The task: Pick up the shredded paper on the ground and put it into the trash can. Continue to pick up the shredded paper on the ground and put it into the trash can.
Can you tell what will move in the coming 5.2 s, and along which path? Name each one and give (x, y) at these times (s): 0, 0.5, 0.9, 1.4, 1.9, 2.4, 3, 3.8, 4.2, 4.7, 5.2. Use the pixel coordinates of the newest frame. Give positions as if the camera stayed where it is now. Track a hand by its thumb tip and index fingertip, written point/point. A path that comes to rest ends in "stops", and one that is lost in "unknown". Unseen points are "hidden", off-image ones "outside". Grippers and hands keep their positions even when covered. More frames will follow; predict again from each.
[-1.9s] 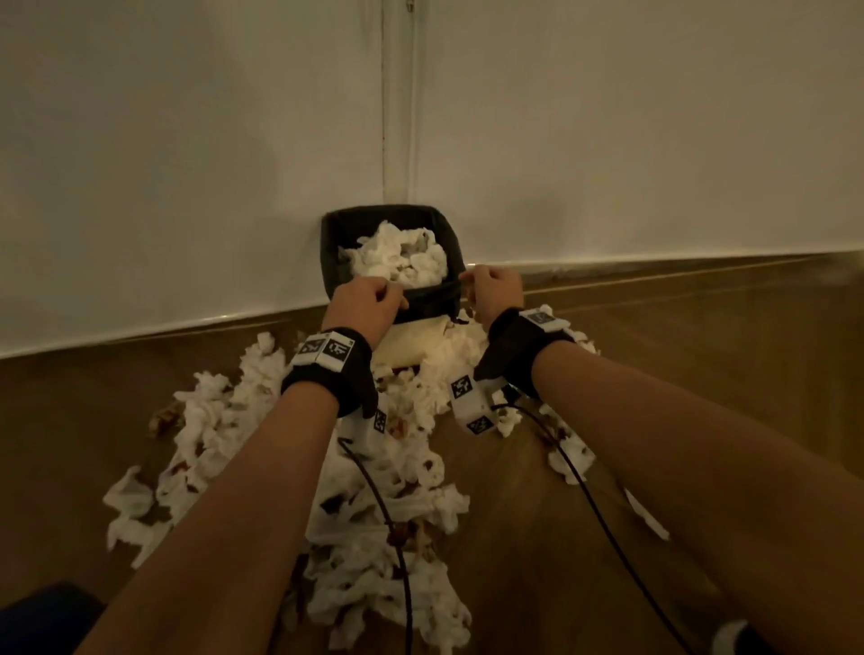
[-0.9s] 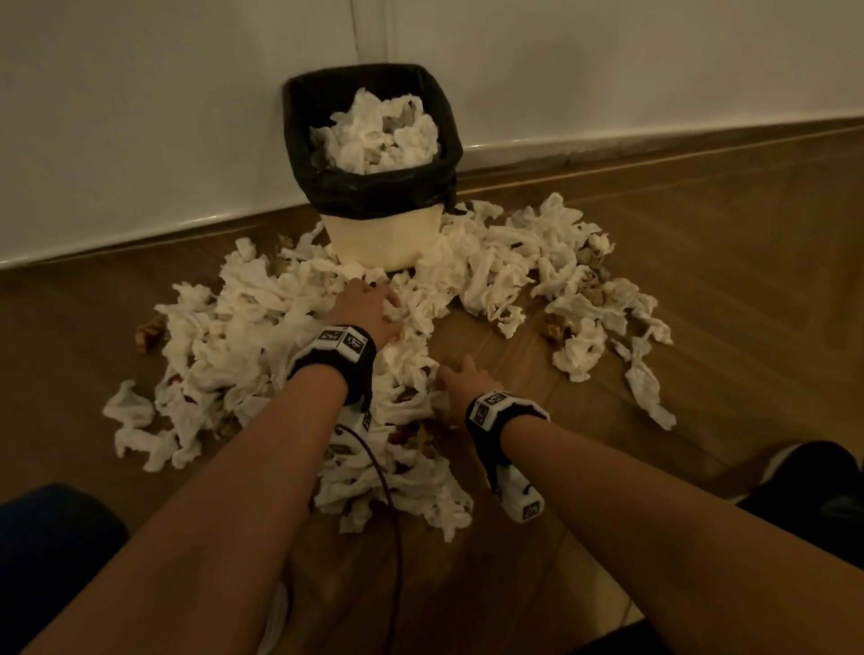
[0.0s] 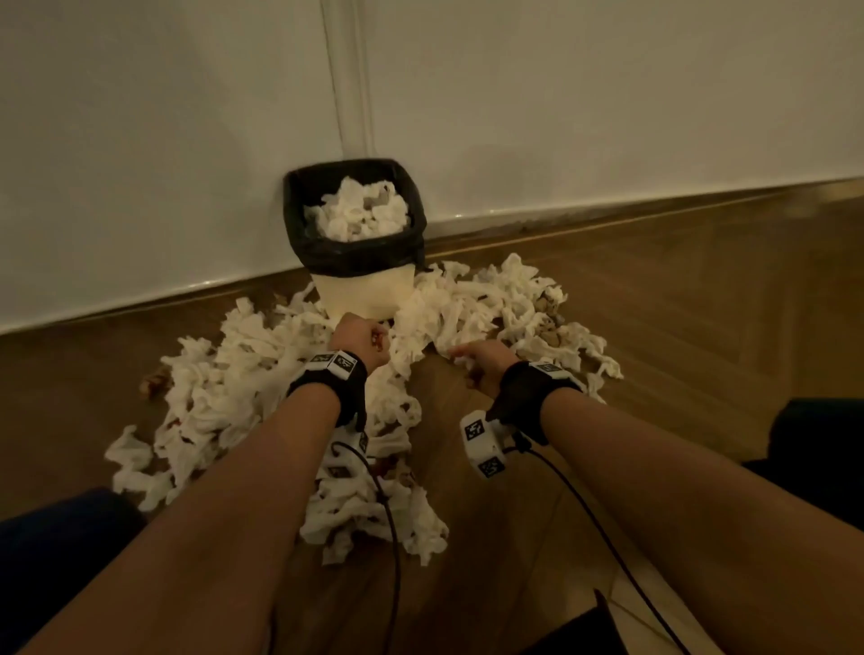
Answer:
small white paper scrap: (463, 362) (477, 264) (484, 210) (383, 183) hidden hidden hidden hidden hidden hidden hidden
small white paper scrap: (379, 332) (389, 262) (349, 217) (336, 190) (332, 201) hidden hidden hidden hidden hidden hidden
crumpled white paper piece: hidden hidden hidden hidden hidden hidden hidden hidden (347, 361) (344, 348) (337, 295)
crumpled white paper piece: hidden hidden hidden hidden hidden hidden hidden hidden (403, 403) (390, 400) (390, 311)
left hand: (383, 345)/(382, 341) (395, 267)/(400, 264) (359, 225)/(348, 210) (335, 191)/(330, 183) (335, 201)/(327, 180) (353, 298)/(365, 298) (377, 408)/(386, 373) (340, 373)/(347, 344) (361, 354)/(350, 356) (340, 351)/(348, 344) (333, 296)/(348, 290)
right hand: (458, 353)/(450, 358) (479, 261)/(477, 260) (450, 219)/(461, 211) (386, 184)/(377, 183) (409, 186)/(393, 188) (431, 290)/(416, 294) (415, 372)/(408, 381) (390, 413)/(407, 399) (425, 399)/(415, 392) (404, 384)/(409, 387) (419, 312)/(412, 307)

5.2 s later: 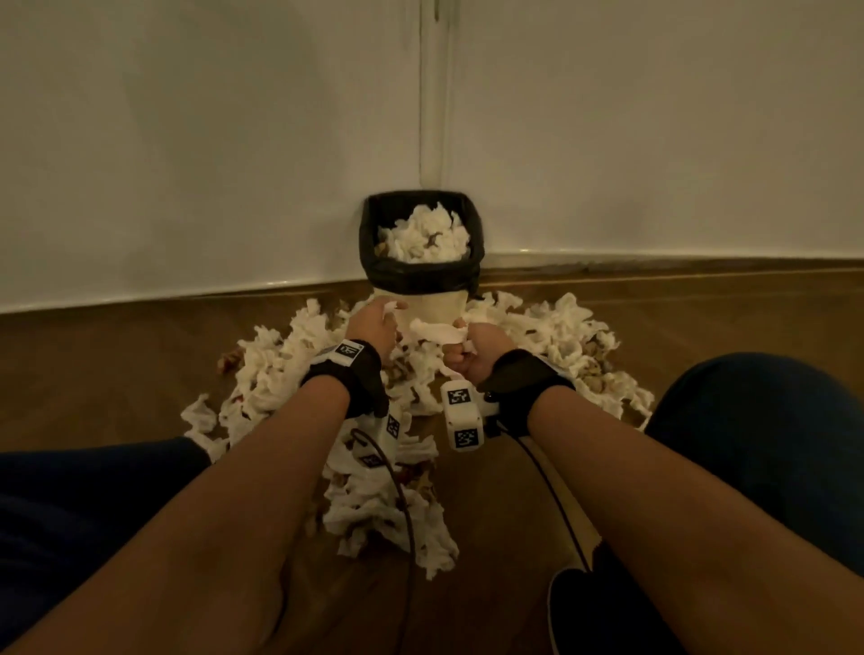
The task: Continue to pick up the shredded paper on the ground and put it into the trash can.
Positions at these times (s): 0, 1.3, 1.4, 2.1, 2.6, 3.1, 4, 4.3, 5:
crumpled white paper piece: (393, 309) (473, 171) (471, 165) (420, 222) (408, 225) hidden hidden hidden hidden
crumpled white paper piece: (437, 331) (585, 192) (573, 202) (467, 227) (436, 238) hidden hidden hidden hidden
left hand: (389, 310)/(403, 307) (482, 176)/(462, 129) (478, 169)/(457, 143) (415, 213)/(407, 209) (404, 227)/(396, 223) (409, 257)/(404, 249) (443, 372)/(451, 371) (423, 391)/(430, 378) (439, 416)/(436, 395)
right hand: (464, 336)/(458, 331) (585, 199)/(595, 182) (575, 206)/(568, 195) (489, 225)/(476, 216) (432, 246)/(434, 245) (427, 251)/(429, 253) (500, 364)/(500, 366) (489, 409)/(503, 380) (474, 389)/(531, 378)

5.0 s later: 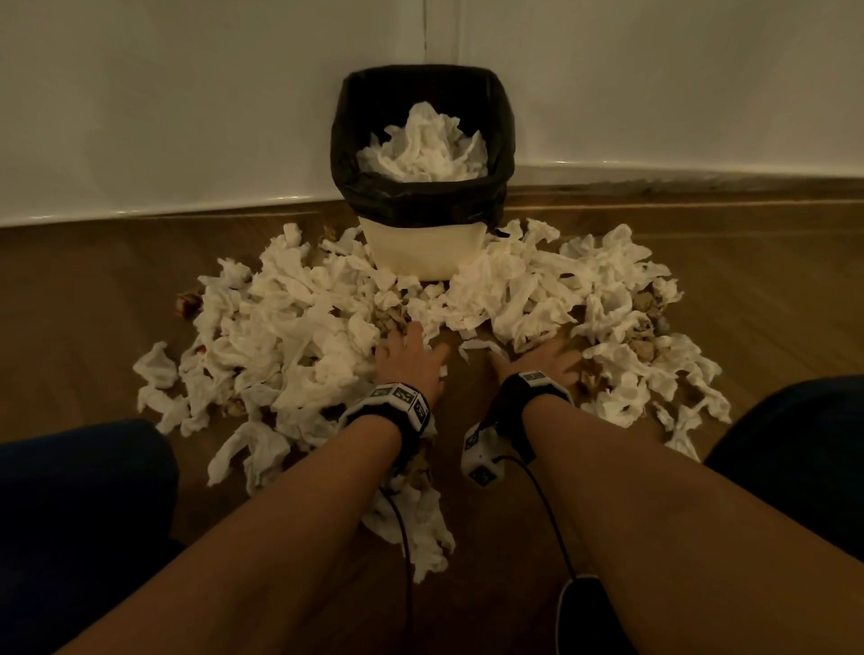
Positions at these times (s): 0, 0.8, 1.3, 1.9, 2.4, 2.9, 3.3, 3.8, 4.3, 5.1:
curved white paper strip: (479, 346) (473, 353) (472, 296) (498, 217) (564, 202) (578, 160) (542, 126) (491, 145) (489, 104) (465, 151)
crumpled white paper piece: hidden (432, 339) (411, 309) (387, 265) (418, 219) (375, 174) (365, 146) (392, 137) (414, 107) (439, 121)
left hand: (440, 380)/(438, 352) (401, 347)/(423, 334) (404, 306)/(387, 324) (375, 269)/(373, 247) (390, 224)/(402, 205) (412, 163)/(395, 121) (375, 117)/(407, 124) (380, 153)/(392, 100) (413, 110)/(420, 90) (426, 112)/(433, 92)
right hand: (486, 347)/(560, 336) (481, 357)/(474, 351) (472, 279)/(453, 293) (501, 216)/(481, 189) (572, 160)/(537, 160) (557, 128)/(544, 108) (536, 134)/(517, 100) (483, 146)/(476, 125) (500, 98)/(491, 92) (475, 156)/(464, 141)

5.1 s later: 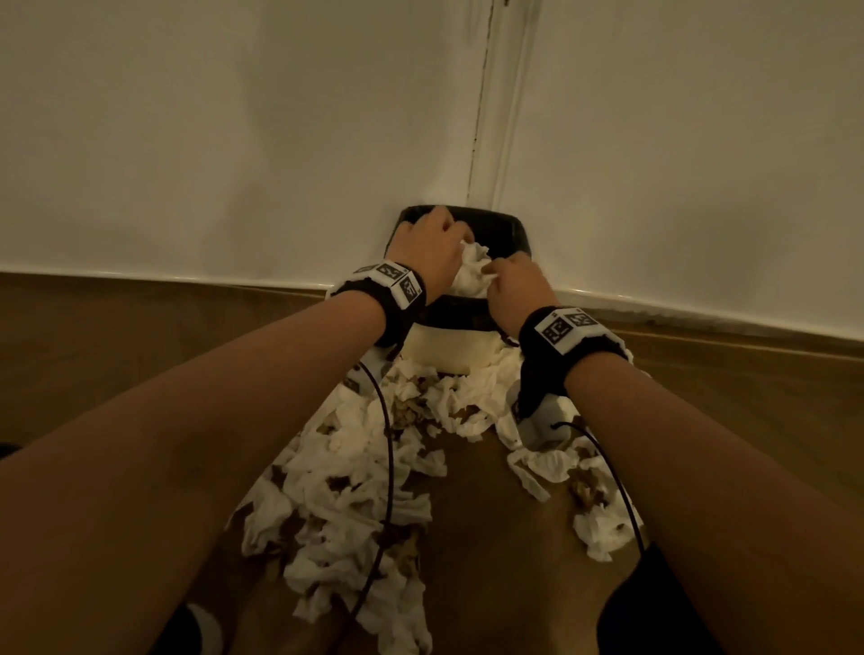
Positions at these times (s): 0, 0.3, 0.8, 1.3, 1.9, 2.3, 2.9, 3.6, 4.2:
curved white paper strip: (486, 277) (506, 290) stops
white paper shred: hidden hidden hidden hidden (411, 447) (422, 440) (435, 422) (501, 358) (566, 306)
left hand: (459, 246)/(466, 232) (461, 307)/(461, 308) (411, 490)/(416, 474) (403, 475)/(413, 462) (372, 442)/(392, 433) (402, 434)/(394, 421) (364, 436)/(386, 430) (363, 371)/(394, 340) (391, 311)/(427, 296)
right hand: (493, 282)/(486, 268) (500, 308)/(495, 314) (457, 433)/(463, 451) (439, 457)/(440, 456) (428, 489)/(431, 474) (437, 469)/(438, 462) (449, 442)/(441, 425) (496, 339)/(473, 321) (571, 285)/(575, 292)

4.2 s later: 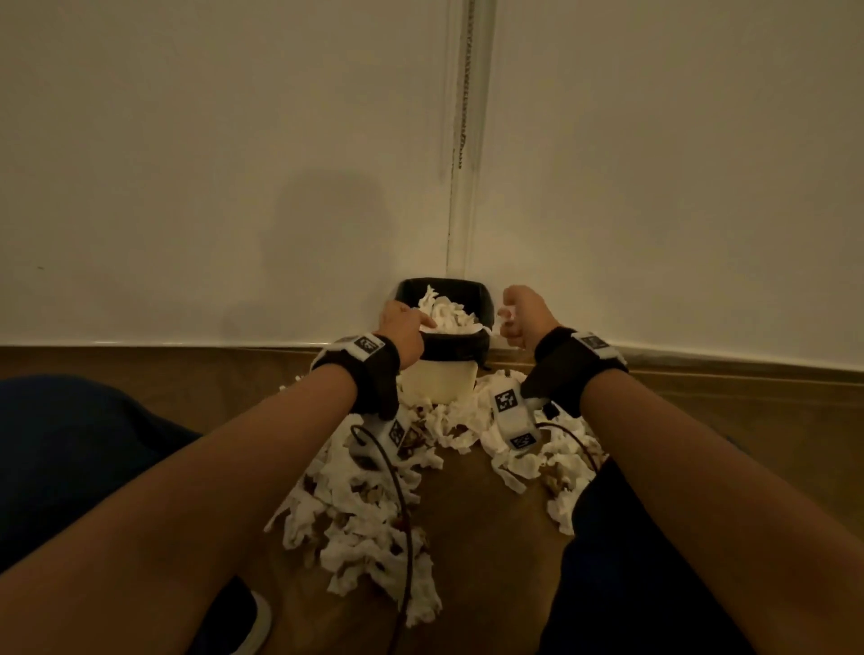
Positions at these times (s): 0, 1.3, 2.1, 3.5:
white paper shred: (505, 317) (459, 311) hidden hidden
left hand: (405, 333)/(426, 324) (420, 320)/(417, 313) (441, 304)/(434, 311) (417, 428)/(419, 417)
right hand: (507, 307)/(507, 308) (463, 312)/(465, 311) (448, 304)/(457, 310) (445, 424)/(449, 431)

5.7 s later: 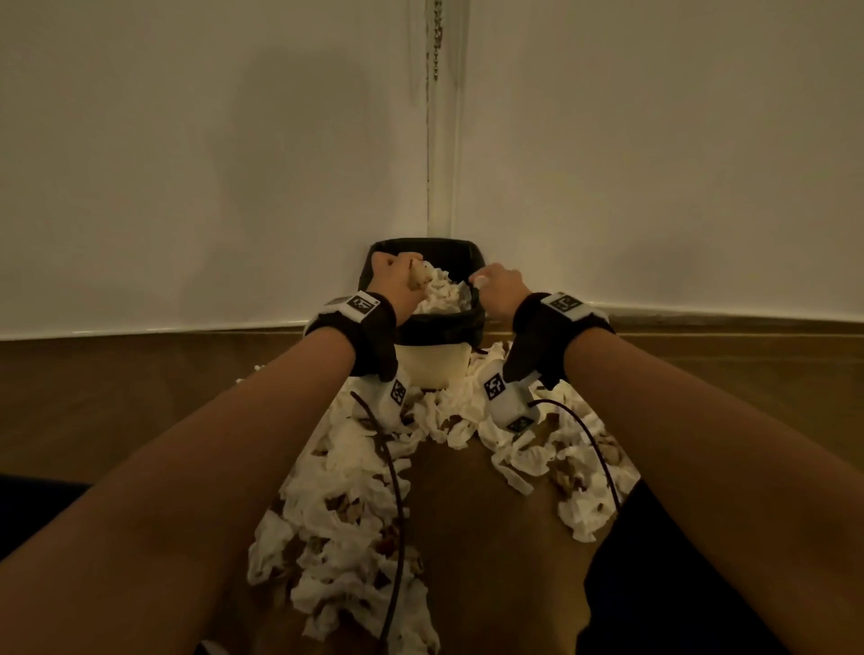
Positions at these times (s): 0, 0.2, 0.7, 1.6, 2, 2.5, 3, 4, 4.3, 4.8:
crumpled brown paper ball: (419, 273) (423, 266) (437, 303) (422, 300) (422, 300) (422, 300) (422, 300) (422, 300) (422, 300) hidden
small white paper scrap: (479, 281) (461, 271) (454, 296) hidden hidden hidden hidden hidden hidden hidden
crumpled white paper piece: hidden hidden hidden hidden hidden (412, 436) (389, 413) (374, 324) (371, 315) (397, 299)
white paper shred: hidden hidden hidden hidden hidden (447, 427) (452, 397) (522, 350) (501, 362) (559, 251)
left hand: (422, 290)/(416, 260) (430, 287)/(426, 250) (435, 299)/(432, 310) (410, 409)/(412, 410) (406, 458)/(416, 459) (410, 451)/(415, 451) (387, 413)/(391, 405) (377, 322)/(386, 310) (369, 328)/(375, 298) (390, 302)/(407, 282)
right hand: (486, 288)/(480, 280) (463, 280)/(462, 261) (456, 306)/(462, 321) (478, 371)/(481, 376) (449, 437)/(450, 429) (455, 428)/(459, 426) (450, 400)/(448, 395) (520, 344)/(512, 325) (508, 361)/(488, 323) (539, 271)/(533, 250)

